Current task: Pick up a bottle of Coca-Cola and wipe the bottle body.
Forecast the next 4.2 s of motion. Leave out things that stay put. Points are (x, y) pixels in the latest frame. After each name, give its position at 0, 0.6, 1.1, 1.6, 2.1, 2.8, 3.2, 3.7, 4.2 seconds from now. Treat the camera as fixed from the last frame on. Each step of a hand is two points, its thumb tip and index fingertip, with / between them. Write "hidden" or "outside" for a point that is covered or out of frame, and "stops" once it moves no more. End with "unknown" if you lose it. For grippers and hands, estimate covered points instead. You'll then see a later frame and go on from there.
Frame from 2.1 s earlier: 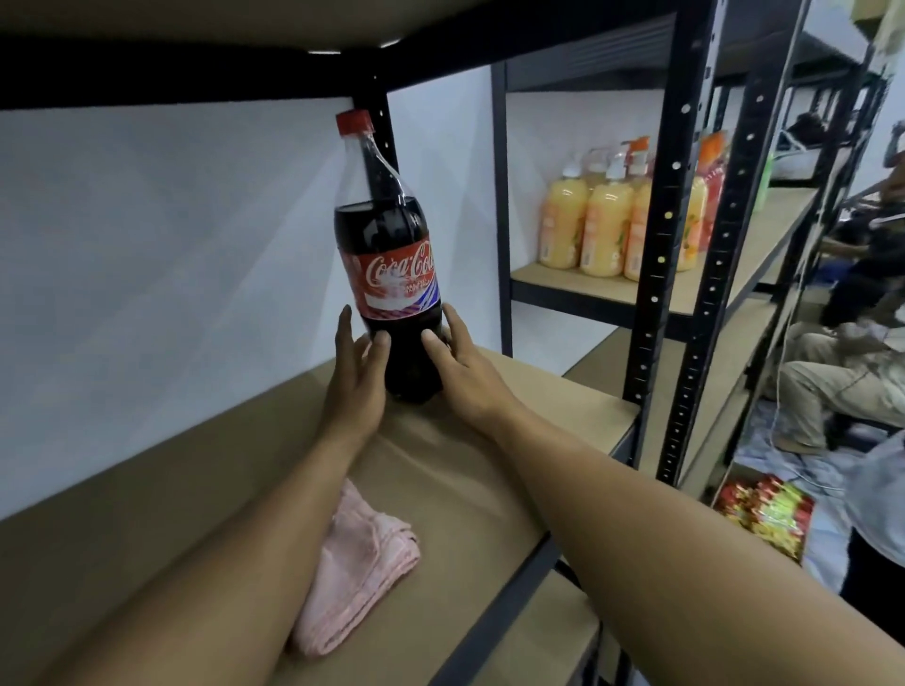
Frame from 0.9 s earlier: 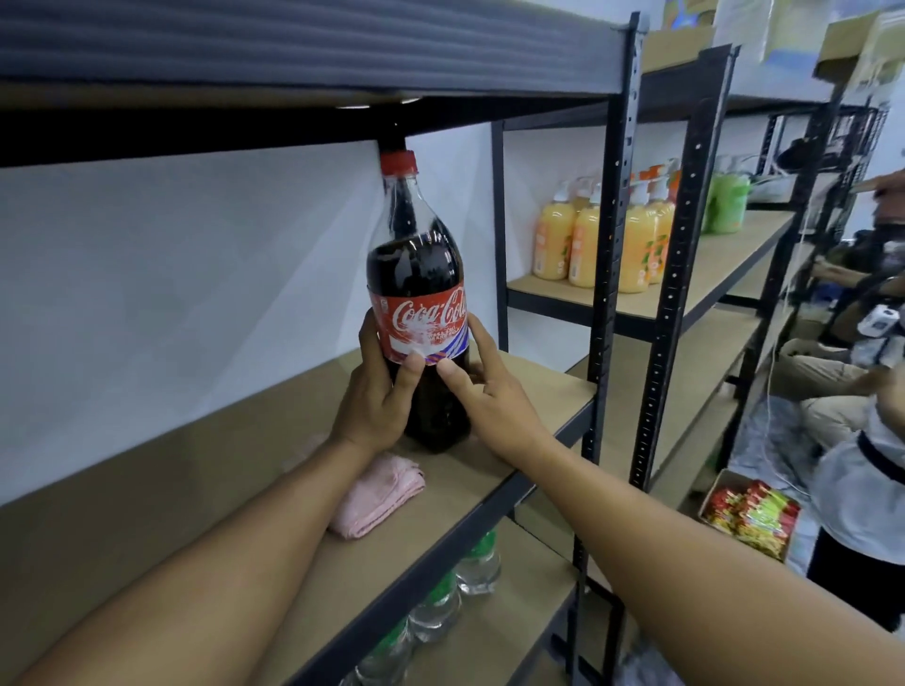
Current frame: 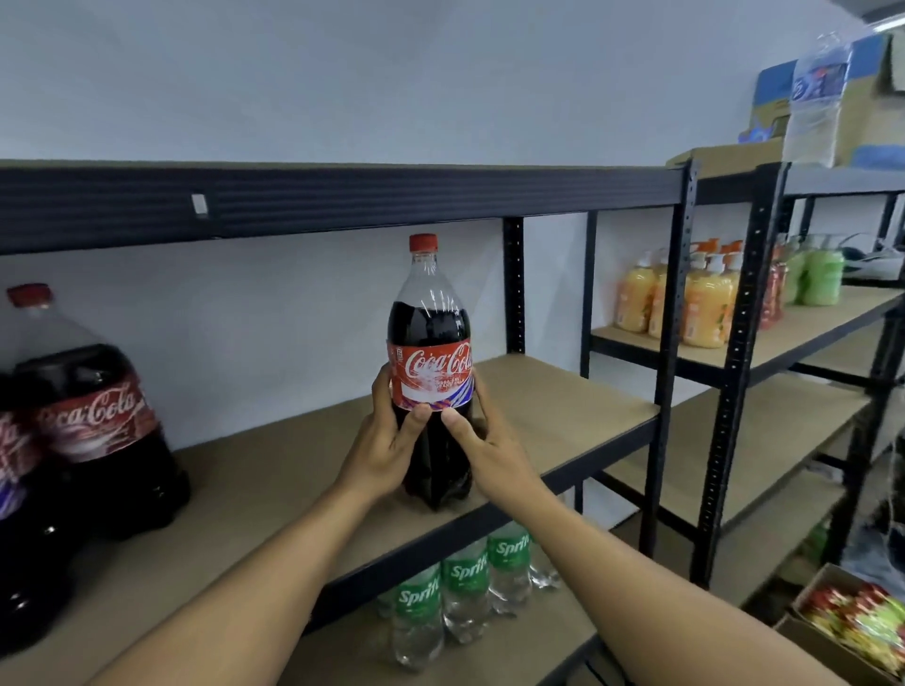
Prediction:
large Coca-Cola bottle: (431, 375) (400, 384) (398, 384) (401, 386) (407, 387) (403, 384) (419, 380) (422, 378) (426, 377)
pink cloth: (472, 441) (462, 435) (453, 386) (426, 314) (418, 287) (425, 303) (456, 368) (465, 411) (445, 286)
left hand: (426, 395)/(397, 354) (397, 407)/(369, 371) (375, 369)/(363, 343) (402, 361)/(377, 332) (408, 359)/(377, 332) (393, 351)/(363, 329) (401, 358)/(355, 329) (422, 358)/(380, 326) (429, 357)/(384, 323)
right hand: (435, 407)/(454, 365) (458, 443)/(474, 434) (464, 407)/(455, 420) (431, 313)/(419, 290) (423, 286)/(438, 246) (417, 296)/(418, 282) (448, 334)/(441, 327) (460, 384)/(442, 375) (446, 271)/(451, 249)

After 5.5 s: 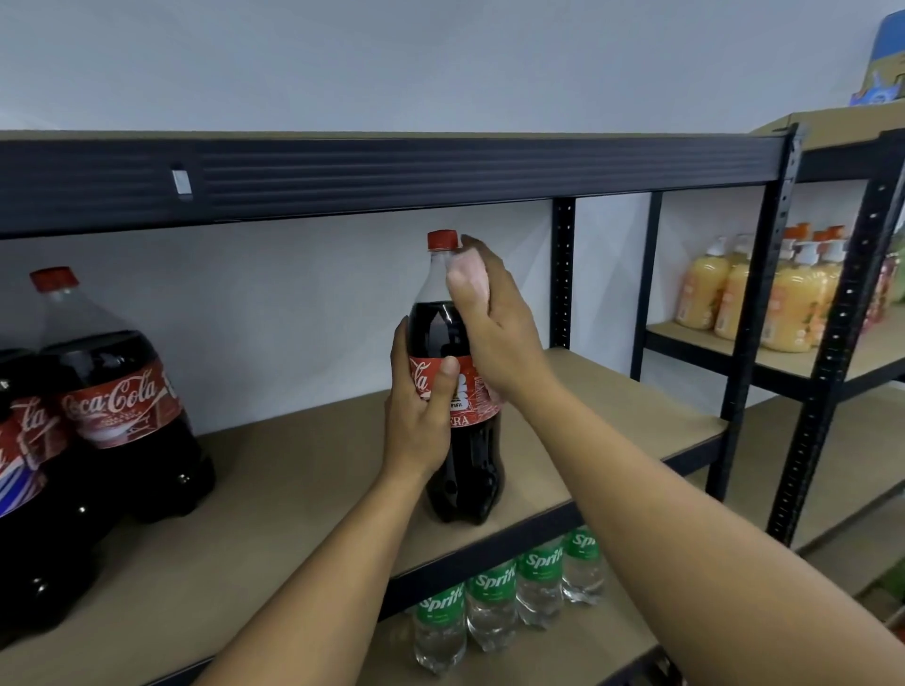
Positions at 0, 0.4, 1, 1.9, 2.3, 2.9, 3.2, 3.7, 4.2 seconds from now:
large Coca-Cola bottle: (455, 382) (456, 382) (455, 381) (451, 382) (451, 385) (456, 384) (454, 383) (463, 382) (530, 382)
pink cloth: (468, 280) (503, 418) (502, 388) (503, 422) (457, 268) (476, 266) (497, 384) (479, 267) (587, 364)
left hand: (451, 350)/(413, 314) (455, 354)/(414, 316) (435, 358)/(405, 320) (456, 352)/(425, 318) (441, 347)/(415, 318) (443, 355)/(402, 314) (462, 350)/(432, 312) (459, 342)/(434, 310) (554, 354)/(526, 299)
right hand: (461, 272)/(470, 241) (503, 384)/(478, 370) (501, 372)/(478, 360) (497, 408)/(500, 379) (451, 258)/(461, 228) (482, 246)/(478, 222) (501, 358)/(484, 340) (485, 258)/(487, 234) (608, 307)/(612, 294)

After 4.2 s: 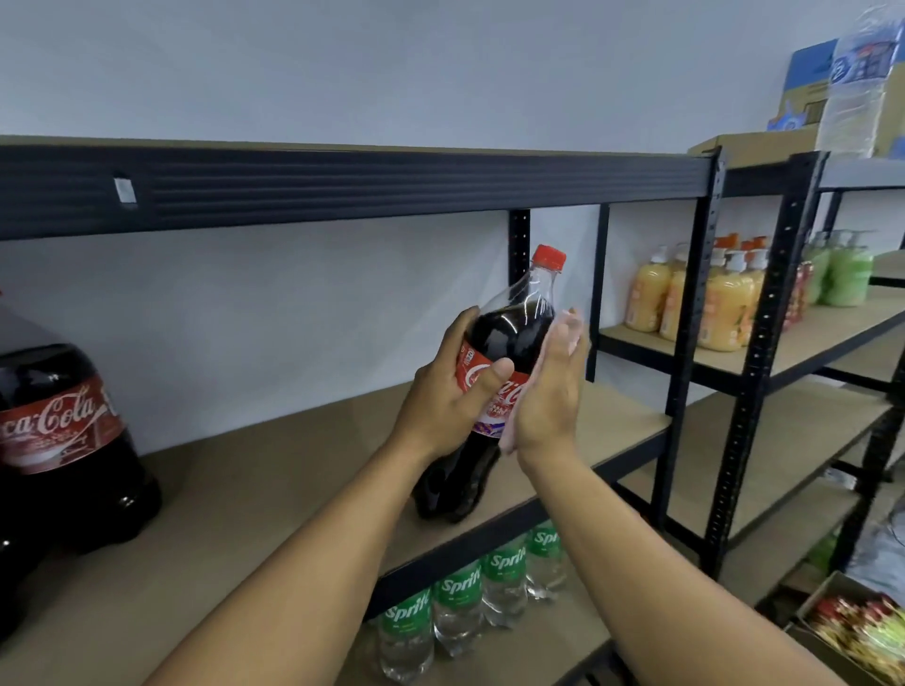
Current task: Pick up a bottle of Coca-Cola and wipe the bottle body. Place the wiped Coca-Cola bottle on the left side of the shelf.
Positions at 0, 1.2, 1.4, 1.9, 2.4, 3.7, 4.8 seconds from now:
large Coca-Cola bottle: (491, 386) (517, 397) (524, 391) (452, 389) (419, 393) (291, 408) (63, 460)
pink cloth: (544, 368) (591, 261) (589, 259) (497, 320) (461, 395) (494, 453) (494, 453)
left hand: (513, 359)/(486, 307) (540, 375)/(525, 323) (553, 377)/(517, 315) (456, 354)/(431, 307) (413, 353)/(387, 319) (274, 471)/(233, 416) (36, 554)/outside
right hand: (562, 313)/(566, 301) (563, 234)/(566, 216) (571, 229)/(570, 215) (490, 308)/(499, 279) (457, 395)/(466, 360) (291, 456)/(309, 407) (122, 549)/(128, 476)

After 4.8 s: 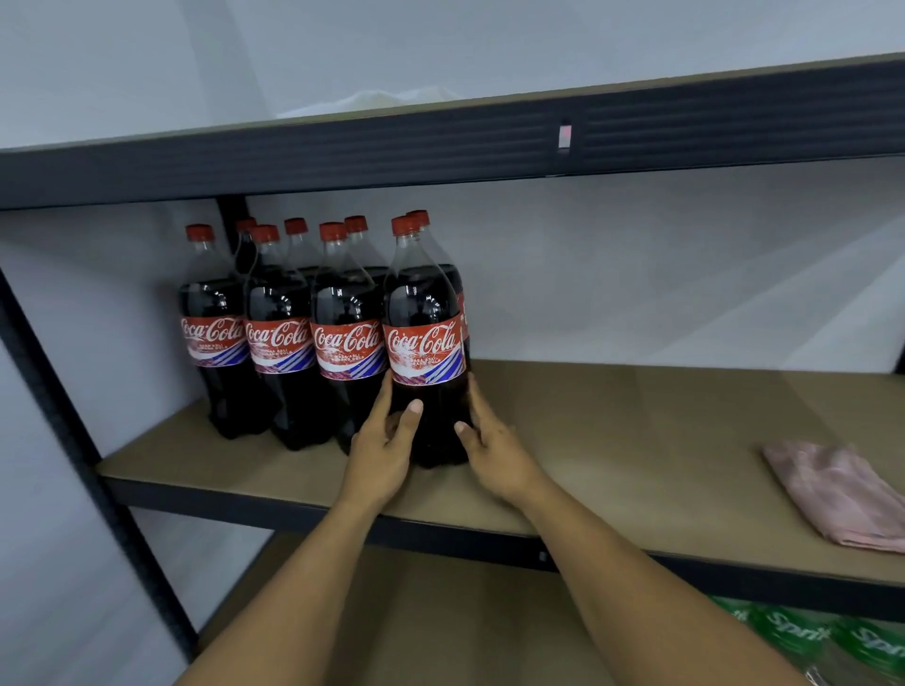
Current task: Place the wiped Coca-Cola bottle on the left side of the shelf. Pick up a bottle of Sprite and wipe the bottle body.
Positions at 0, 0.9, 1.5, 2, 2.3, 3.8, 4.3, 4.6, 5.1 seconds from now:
large Coca-Cola bottle: (426, 347) (424, 369) stops
pink cloth: (840, 494) (840, 494) (849, 488) (898, 498) outside outside (558, 658) (553, 658) (554, 665)
large Sprite bottle: (731, 611) (731, 611) (731, 611) (731, 611) (731, 611) (731, 611) (731, 611) (731, 611) outside
left hand: (419, 403)/(396, 365) (518, 423)/(511, 412) (803, 463)/(767, 483) (847, 472)/(809, 425) (885, 541)/(898, 542) outside/(561, 646) (547, 644)/(543, 610) (546, 626)/(529, 576) (631, 606)/(614, 538)
right hand: (455, 422)/(466, 372) (572, 417)/(567, 406) (869, 476)/(880, 498) outside outside (596, 683)/(599, 635) (569, 649)/(579, 606) (598, 645)/(594, 643) (658, 611)/(685, 591)

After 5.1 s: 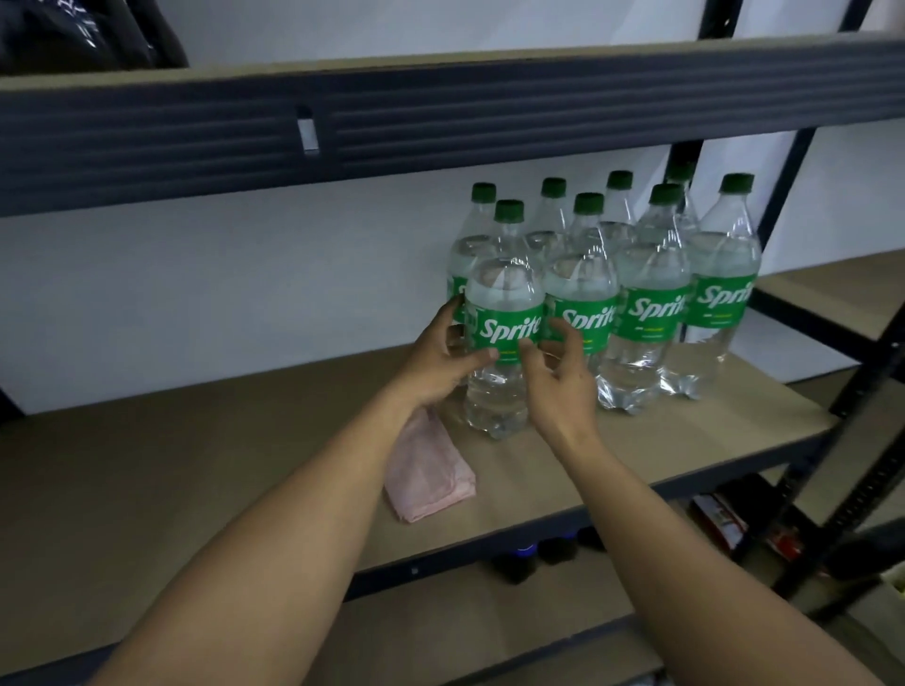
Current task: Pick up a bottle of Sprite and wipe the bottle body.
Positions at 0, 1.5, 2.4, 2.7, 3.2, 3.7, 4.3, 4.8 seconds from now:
pink cloth: (426, 470) (426, 470) (321, 366) (334, 389) (356, 454) (345, 363) (323, 329) (379, 439)
large Sprite bottle: (502, 328) (277, 409) (270, 412) (269, 414) (275, 417) (288, 404) stops
left hand: (497, 357)/(465, 296) (291, 454)/(247, 343) (256, 379)/(255, 353) (280, 391)/(262, 346) (290, 388)/(268, 351) (276, 372)/(271, 345) (290, 367)/(276, 340) (295, 374)/(265, 336)
right hand: (528, 339)/(551, 313) (298, 423)/(310, 353) (334, 346)/(330, 373) (320, 350)/(306, 341) (343, 404)/(324, 387) (348, 361)/(336, 327) (328, 343)/(333, 298) (379, 420)/(372, 390)

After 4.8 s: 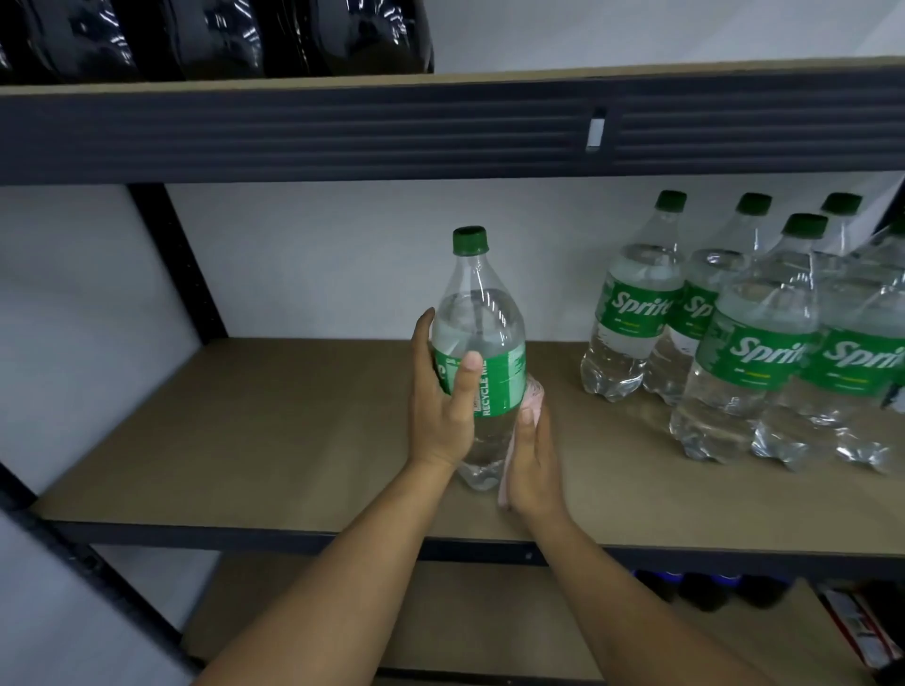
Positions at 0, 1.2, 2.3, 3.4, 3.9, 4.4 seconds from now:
pink cloth: (523, 424) (486, 243) (523, 366) (522, 384) (523, 424) (489, 253)
left hand: (479, 347)/(444, 309) (467, 338)/(445, 312) (464, 340)/(449, 308) (452, 342)/(440, 309) (487, 349)/(445, 311) (465, 341)/(442, 312)
right hand: (527, 406)/(517, 378) (480, 243)/(497, 199) (518, 335)/(527, 299) (510, 382)/(515, 343) (515, 412)/(527, 370) (486, 265)/(491, 219)

